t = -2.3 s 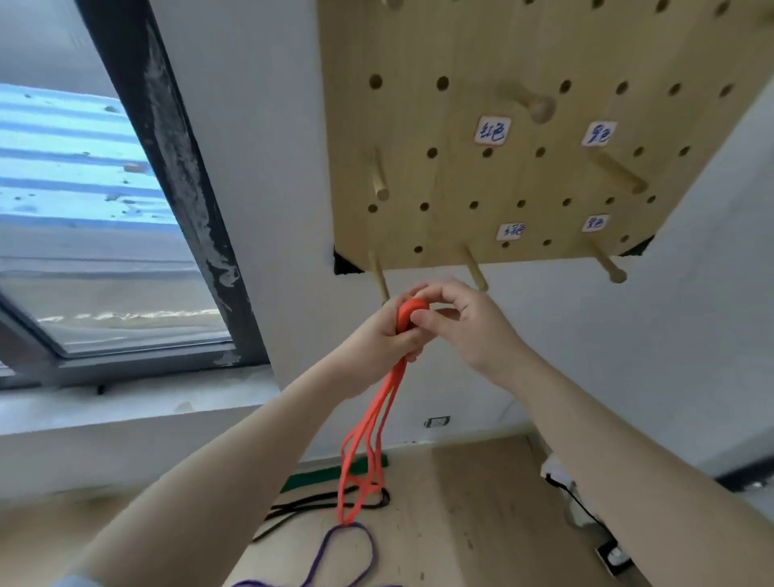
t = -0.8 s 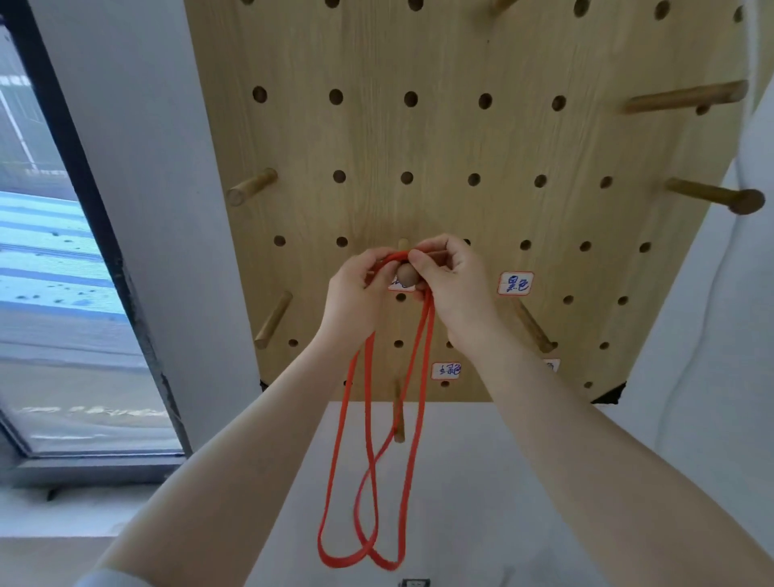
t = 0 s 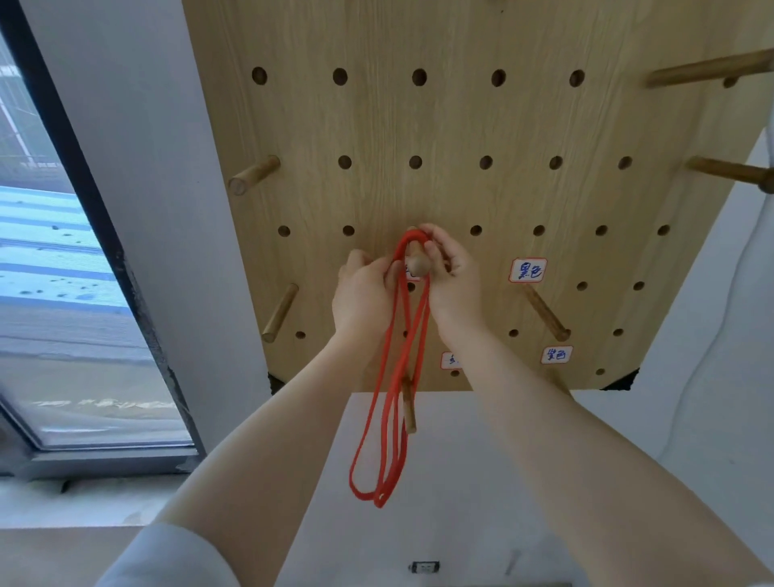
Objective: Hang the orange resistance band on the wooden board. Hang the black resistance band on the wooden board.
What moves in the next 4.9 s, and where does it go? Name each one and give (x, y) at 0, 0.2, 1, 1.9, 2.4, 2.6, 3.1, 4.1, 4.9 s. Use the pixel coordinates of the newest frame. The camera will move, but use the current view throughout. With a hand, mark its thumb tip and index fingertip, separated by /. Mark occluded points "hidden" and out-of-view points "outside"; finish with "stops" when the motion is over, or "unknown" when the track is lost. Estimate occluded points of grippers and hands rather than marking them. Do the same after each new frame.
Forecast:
orange resistance band: (397, 369) (399, 366) (384, 373) (401, 339) (392, 349) stops
left hand: (392, 257)/(399, 268) (398, 287)/(397, 278) (372, 371)/(377, 370) (401, 378)/(386, 360) outside outside outside outside outside
right hand: (424, 243)/(417, 226) (426, 289)/(441, 261) (388, 339)/(386, 332) (408, 356)/(428, 344) (227, 581)/outside outside outside outside outside/(217, 581)

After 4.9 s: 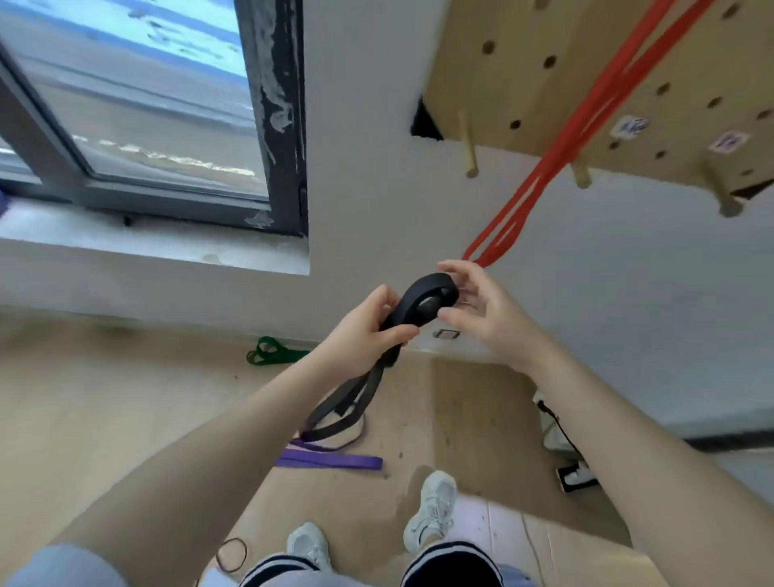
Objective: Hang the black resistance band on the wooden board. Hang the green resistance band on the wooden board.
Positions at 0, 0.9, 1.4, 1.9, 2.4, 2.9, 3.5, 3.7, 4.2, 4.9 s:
black resistance band: (381, 357) (683, 270) (733, 208) (711, 191) (662, 164) (654, 168) (672, 154) stops
green resistance band: (284, 353) (284, 353) (284, 353) (284, 353) (284, 353) (284, 353) (284, 353) (284, 353) (284, 353) (345, 361)
left hand: (415, 328)/(402, 319) outside/(773, 199) outside outside outside (762, 69)/(750, 59) (501, 247)/(505, 249) (377, 298)/(382, 297) (312, 394)/(313, 390) (351, 364)/(353, 361)
right hand: (433, 310)/(432, 268) outside outside outside outside outside (551, 243)/(550, 247) (431, 310)/(425, 315) (364, 398)/(363, 401) (383, 360)/(381, 352)

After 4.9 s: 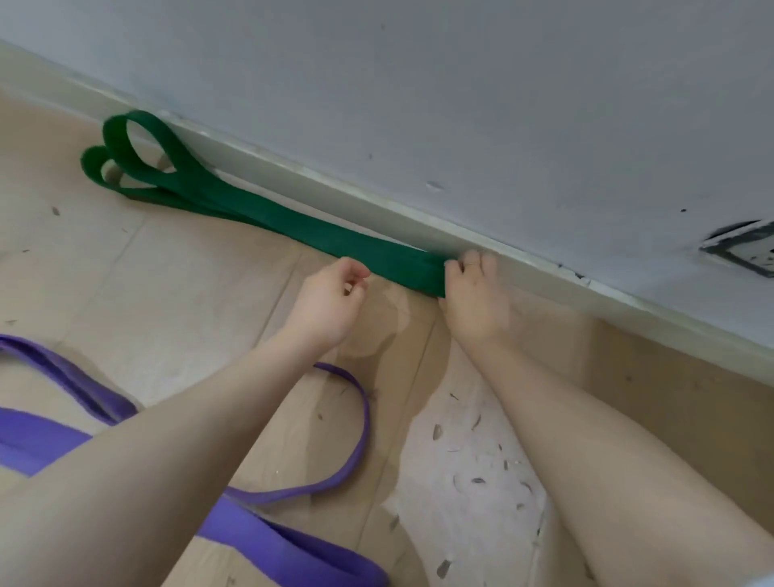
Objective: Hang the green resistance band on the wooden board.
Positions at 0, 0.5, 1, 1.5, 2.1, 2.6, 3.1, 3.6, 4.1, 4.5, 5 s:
green resistance band: (272, 218) (291, 250) (486, 209) hidden hidden hidden hidden hidden hidden hidden hidden
left hand: (360, 278)/(368, 269) (427, 365)/(418, 303) unknown
right hand: (455, 291)/(454, 268) (420, 354)/(406, 303) unknown

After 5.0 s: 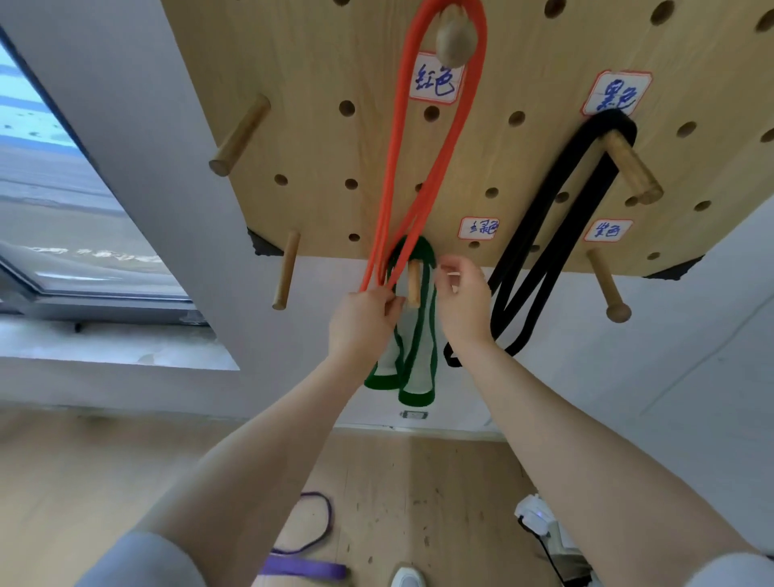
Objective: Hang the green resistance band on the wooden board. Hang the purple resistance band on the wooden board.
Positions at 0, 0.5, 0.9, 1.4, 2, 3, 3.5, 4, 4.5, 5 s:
orange resistance band: (406, 200) (384, 205) stops
purple resistance band: (302, 551) (302, 551) (302, 551) (257, 561) (262, 561) (235, 503) (267, 517) (471, 490) (564, 404) (559, 342)
left hand: (396, 293)/(393, 308) (280, 440)/(291, 437) (237, 529)/(245, 524) (191, 545)/(183, 541) (203, 521)/(209, 525) (205, 502)/(201, 475) (228, 452)/(201, 455) (552, 453)/(522, 420) (602, 333)/(603, 317) (597, 270)/(594, 261)
right hand: (439, 267)/(437, 257) (317, 436)/(315, 441) (290, 526)/(291, 530) (225, 531)/(226, 516) (213, 535)/(220, 525) (221, 479)/(221, 470) (269, 462)/(247, 444) (569, 407)/(549, 393) (636, 341)/(637, 321) (627, 267)/(622, 258)

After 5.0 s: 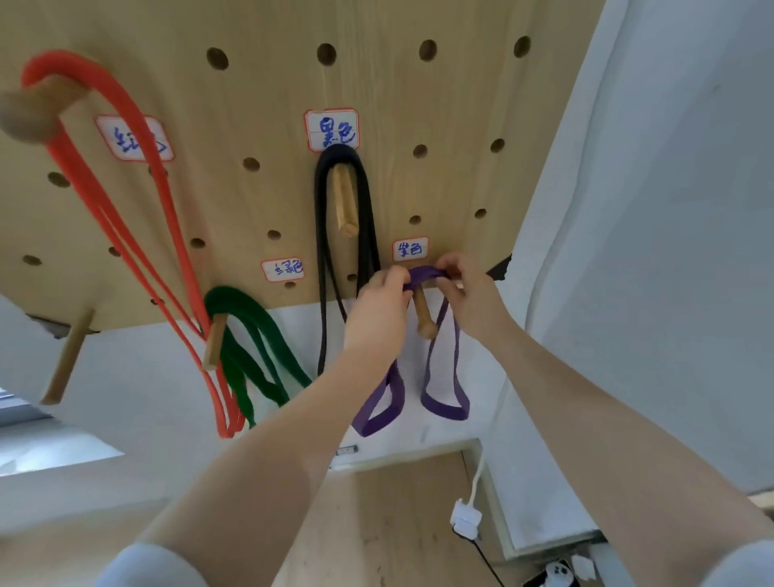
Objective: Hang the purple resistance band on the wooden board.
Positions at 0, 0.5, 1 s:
left hand: (405, 286)/(405, 277) (397, 298)/(401, 278) (400, 312)/(402, 293)
right hand: (437, 277)/(434, 269) (439, 300)/(426, 281) (424, 295)/(415, 298)

